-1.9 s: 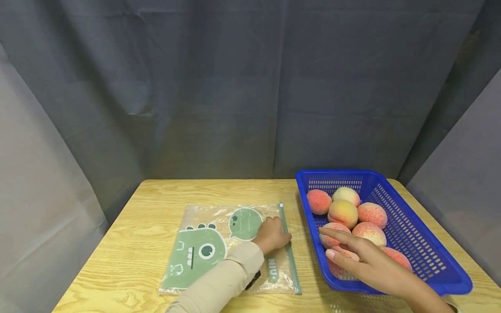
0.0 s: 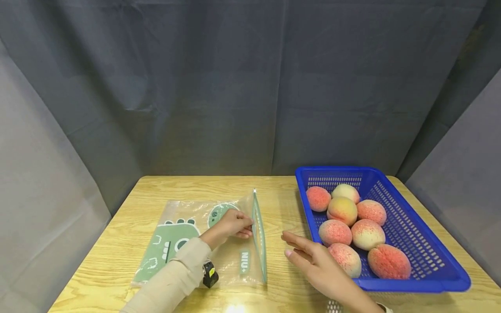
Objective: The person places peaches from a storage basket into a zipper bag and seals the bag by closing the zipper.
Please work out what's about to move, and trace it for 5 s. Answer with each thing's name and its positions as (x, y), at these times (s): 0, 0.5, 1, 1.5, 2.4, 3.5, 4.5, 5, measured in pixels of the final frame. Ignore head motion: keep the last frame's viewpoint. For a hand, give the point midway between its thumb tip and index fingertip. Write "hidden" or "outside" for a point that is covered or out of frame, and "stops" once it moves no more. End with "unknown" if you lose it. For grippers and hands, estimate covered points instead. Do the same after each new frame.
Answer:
left hand: (262, 222) (261, 219) (262, 220) (262, 220) (225, 208) (241, 215) (246, 220) (247, 220)
right hand: (290, 237) (274, 230) (267, 225) (264, 225) (273, 230) (270, 228) (278, 229) (274, 219)

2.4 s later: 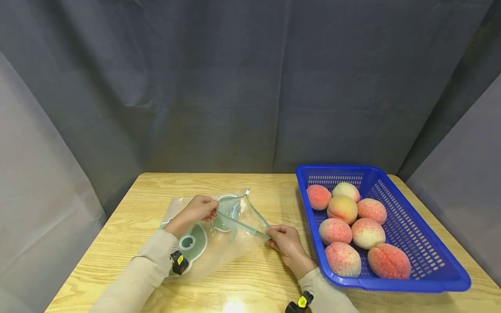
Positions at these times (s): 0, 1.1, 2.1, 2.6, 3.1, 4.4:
left hand: (225, 207) (241, 214) (246, 219) stops
right hand: (273, 229) (270, 226) (278, 227) (274, 218) (308, 198) (340, 250)

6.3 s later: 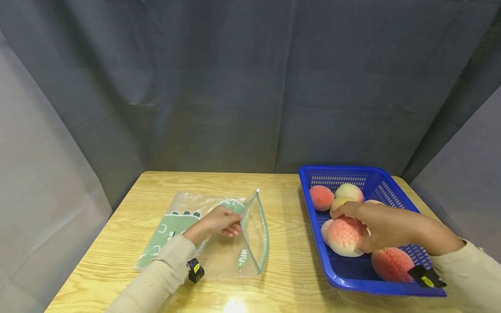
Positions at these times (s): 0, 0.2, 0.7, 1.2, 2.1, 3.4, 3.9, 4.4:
clear zipper bag with green dinosaur print: (209, 235) (209, 235) (209, 235) (209, 235) (209, 234) (213, 237) (212, 238) (209, 247)
pink and cream speckled peach: (347, 237) (340, 232) (309, 220) (279, 217) (261, 216) (262, 219) (255, 214) (250, 212)
left hand: (250, 221) (250, 221) (250, 221) (251, 220) (251, 220) (252, 217) (251, 213) (249, 206)
right hand: (350, 231) (344, 227) (314, 215) (287, 214) (272, 212) (277, 209) (273, 213) (275, 213)

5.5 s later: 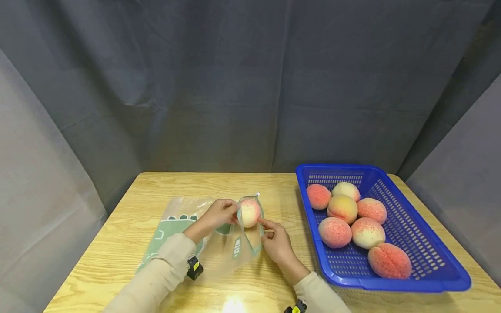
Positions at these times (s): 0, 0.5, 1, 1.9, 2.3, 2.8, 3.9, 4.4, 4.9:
pink and cream peach: (335, 232) (335, 232) (335, 232) (335, 232) (335, 232) (335, 232) (335, 233) (337, 222) (331, 203)
right hand: (268, 226) (268, 222) (264, 209) (304, 177) (320, 185) (331, 219) (336, 235) (336, 221) (332, 199)

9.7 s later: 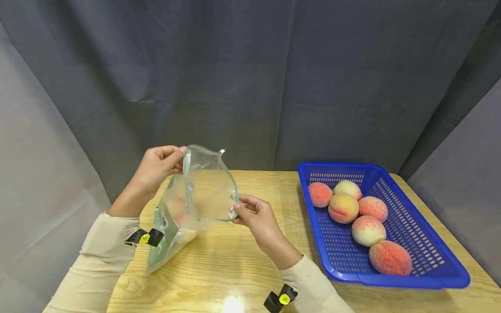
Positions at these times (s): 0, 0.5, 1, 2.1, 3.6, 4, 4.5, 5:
clear zipper bag with green dinosaur print: (189, 210) (214, 218) (213, 225) stops
pink and cream peach: (182, 220) (196, 229) hidden hidden hidden hidden hidden hidden
left hand: (198, 155) (243, 184) (253, 207) (252, 217) stops
right hand: (241, 199) (269, 215) (278, 228) (279, 234) (282, 232) (282, 225) (274, 215) (317, 192)

